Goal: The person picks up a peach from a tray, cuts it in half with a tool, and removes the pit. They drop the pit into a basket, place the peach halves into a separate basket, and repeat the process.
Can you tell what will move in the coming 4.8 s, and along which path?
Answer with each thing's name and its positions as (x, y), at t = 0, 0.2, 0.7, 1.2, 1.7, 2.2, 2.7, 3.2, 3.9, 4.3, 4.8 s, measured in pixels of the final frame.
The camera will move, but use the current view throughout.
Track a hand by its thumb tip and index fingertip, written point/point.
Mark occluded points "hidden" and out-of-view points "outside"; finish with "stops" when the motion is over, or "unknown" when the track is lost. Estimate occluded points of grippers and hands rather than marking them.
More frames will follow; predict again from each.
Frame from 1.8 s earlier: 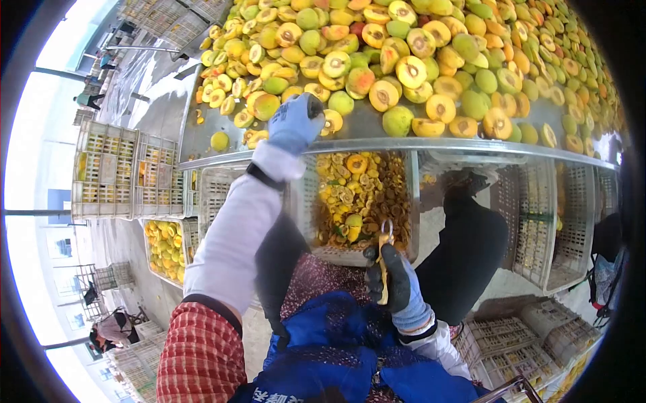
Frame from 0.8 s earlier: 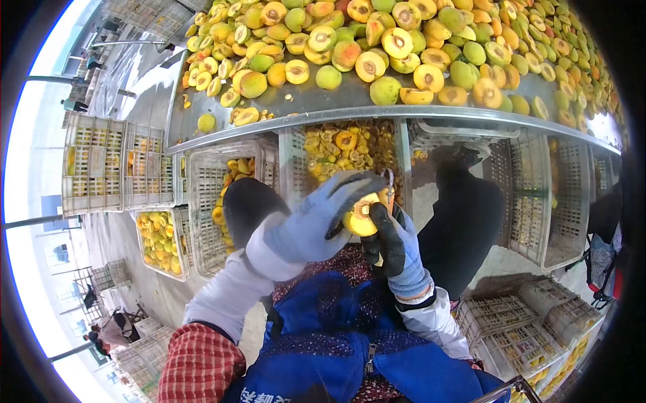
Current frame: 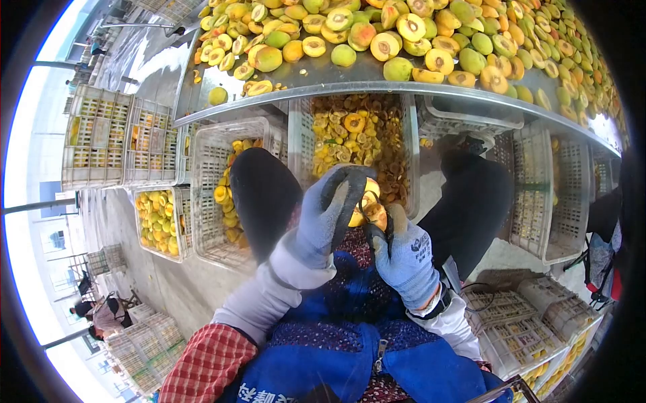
wooden-handled pitting tool: (376, 215) (375, 219) (380, 228) (380, 228) (378, 224) (380, 234) (379, 235) (369, 244) (378, 223) (399, 216) (398, 179)
yellow-green peach half: (362, 203) (364, 210) (373, 209) (369, 211) (371, 208) (377, 214) (384, 219) (370, 236) (323, 218) hidden hidden
left hand: (356, 181)/(367, 173) (361, 185)/(370, 179) (369, 197)/(374, 186) (371, 205)/(374, 186) (375, 195)/(383, 185) (384, 205)/(390, 193) (390, 201)/(400, 196) (380, 206)/(388, 204) (295, 172)/(323, 177) (191, 182)/(186, 181) (271, 29)/(255, 26)
right hand: (374, 237)/(383, 208) (374, 241)/(383, 212) (373, 246)/(381, 219) (371, 248)/(381, 215) (376, 242)/(384, 212) (372, 251)/(369, 226) (390, 233)/(380, 260) (379, 240)/(365, 265) (389, 220)/(374, 242) (408, 214)/(391, 235) (405, 178)/(389, 191)

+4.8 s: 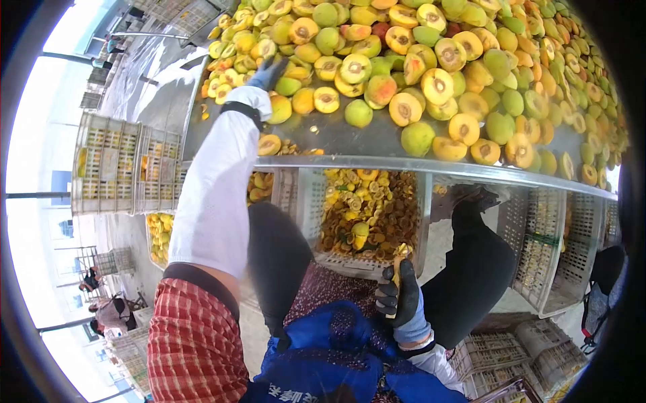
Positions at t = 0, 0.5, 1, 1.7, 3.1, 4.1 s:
wooden-handled pitting tool: (400, 264) (401, 267) (372, 289) (388, 297) (352, 322) (369, 319)
red-blushed peach half: hidden (326, 102) (343, 262) (347, 315) (351, 313) (338, 279)
orange-yellow peach half: (304, 101) (304, 137) (289, 147) stops
left hand: (281, 66)/(265, 59) (340, 112)/(335, 93) (357, 259)/(353, 247) (337, 331)/(325, 287) (349, 311)/(359, 293) (317, 263)/(340, 259)
right hand: (408, 263)/(389, 276) (408, 268)/(392, 281) (382, 296)/(362, 312) (369, 312)/(365, 296) (359, 329)/(345, 325) (387, 309)/(360, 328)

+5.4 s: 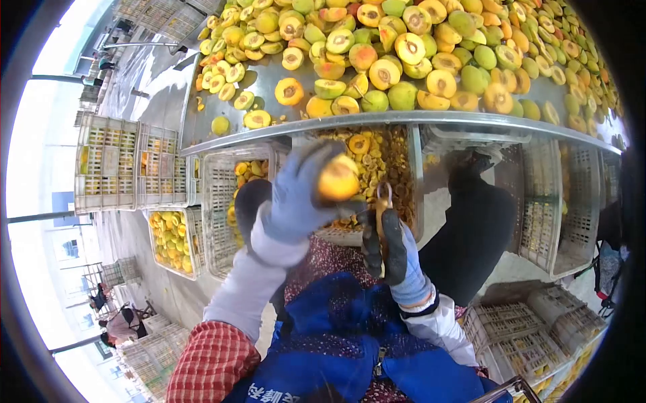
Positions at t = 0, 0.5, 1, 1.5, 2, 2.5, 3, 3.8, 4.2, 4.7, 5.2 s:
wooden-handled pitting tool: (383, 210) (379, 223) (344, 276) (372, 263) (375, 266) (359, 264) (366, 266) (376, 259) stops
orange-yellow peach half: (338, 178) (340, 235) (347, 248) (344, 257) (336, 248) (341, 259) (345, 254) (355, 244) (358, 240) (363, 237) (367, 235)
left hand: (356, 197)/(336, 143) (325, 218)/(347, 210) (337, 242)/(350, 227) (339, 242)/(348, 225) (319, 232)/(336, 217) (326, 246)/(340, 226) (348, 245)/(354, 228) (367, 236)/(367, 224) (368, 233)/(367, 223) stops
right hand: (389, 214)/(370, 227) (359, 242)/(363, 222) (341, 287)/(345, 268) (359, 275)/(386, 241) (359, 281)/(369, 255) (352, 283)/(365, 258) (356, 285)/(371, 255) (364, 276)/(372, 251) (368, 269)/(363, 253) (377, 260)/(366, 267) (375, 259)/(367, 273)

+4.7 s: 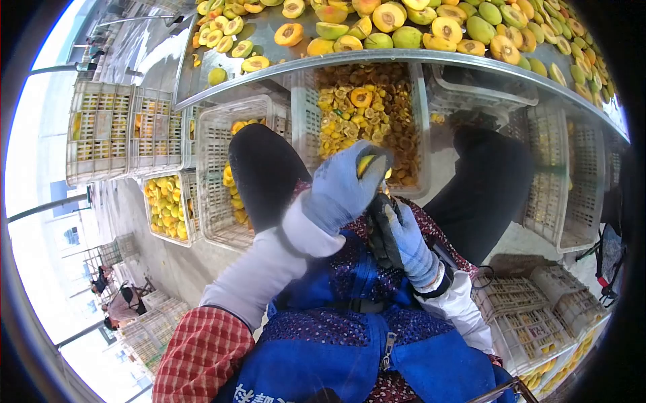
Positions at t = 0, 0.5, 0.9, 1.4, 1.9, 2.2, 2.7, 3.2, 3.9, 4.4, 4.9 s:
orange-yellow peach half: (371, 167) (374, 169) (372, 171) (374, 170) (375, 168) (374, 169) (379, 169) (379, 169) (373, 171) (384, 165) (385, 161)
left hand: (378, 162)/(376, 154) (380, 164)/(374, 156) (375, 165)/(377, 152) (382, 169)/(379, 163) (380, 167)/(380, 161) (381, 163)/(378, 149) (384, 165)/(384, 155) (390, 165)/(386, 156) (378, 167)/(380, 158) (392, 166)/(400, 154) (393, 161)/(396, 150)
right hand: (387, 199)/(374, 209) (384, 198)/(375, 216) (384, 195)/(374, 213) (383, 200)/(370, 213) (386, 191)/(377, 215) (389, 190)/(379, 206) (389, 191)/(380, 213) (388, 193)/(378, 218) (383, 194)/(376, 212) (389, 191)/(382, 211) (389, 184)/(379, 205)

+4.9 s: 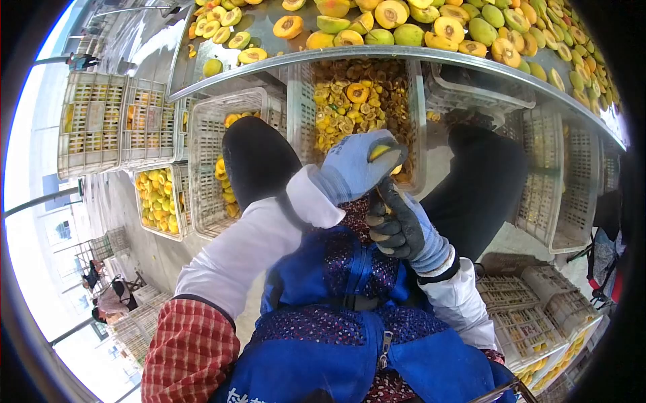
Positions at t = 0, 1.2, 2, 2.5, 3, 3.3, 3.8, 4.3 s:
wooden-handled pitting tool: (387, 201) (389, 188) (380, 192) (384, 182) (366, 193) (355, 200) (378, 192) (387, 176)
orange-yellow peach half: (384, 157) (385, 165) (384, 168) (334, 168) (216, 210) hidden hidden hidden
yellow peach scrap with leaf: hidden hidden hidden hidden (348, 152) (348, 152) (366, 138) (383, 124)
left hand: (392, 158)/(395, 147) (394, 162)/(395, 155) (366, 147)/(373, 142) (298, 138)/(335, 142) (216, 207)/(208, 202) (204, 157)/(203, 152) (354, 157)/(349, 143) (380, 132)/(373, 119)
right hand: (387, 181)/(377, 202) (382, 191)/(373, 211) (387, 201)/(375, 230) (393, 179)/(375, 205) (365, 205)/(355, 202) (352, 223)/(343, 197) (371, 211)/(369, 187) (381, 188)/(378, 177)

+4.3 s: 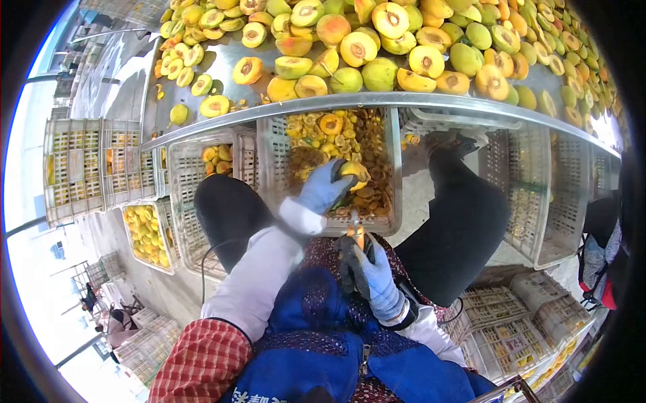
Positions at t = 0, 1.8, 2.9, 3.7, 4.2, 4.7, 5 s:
wooden-handled pitting tool: (355, 235) (377, 212) (354, 225) (372, 213) (334, 266) (338, 279) (349, 274)
green-skinned peach half: (293, 68) (293, 68) (288, 51) (333, 223) (324, 248) (330, 259) (338, 260)
left hand: (351, 181)/(344, 165) (343, 171)/(352, 159) (306, 77)/(276, 46) (312, 210)/(335, 193) (294, 239)/(321, 224) (308, 261)/(321, 241) (334, 263)/(342, 249)
right hand: (350, 249)/(347, 235) (370, 219)/(360, 220) (350, 235)/(341, 230) (351, 236)/(355, 211) (336, 289)/(345, 264) (332, 299)/(343, 272) (341, 295)/(346, 273)

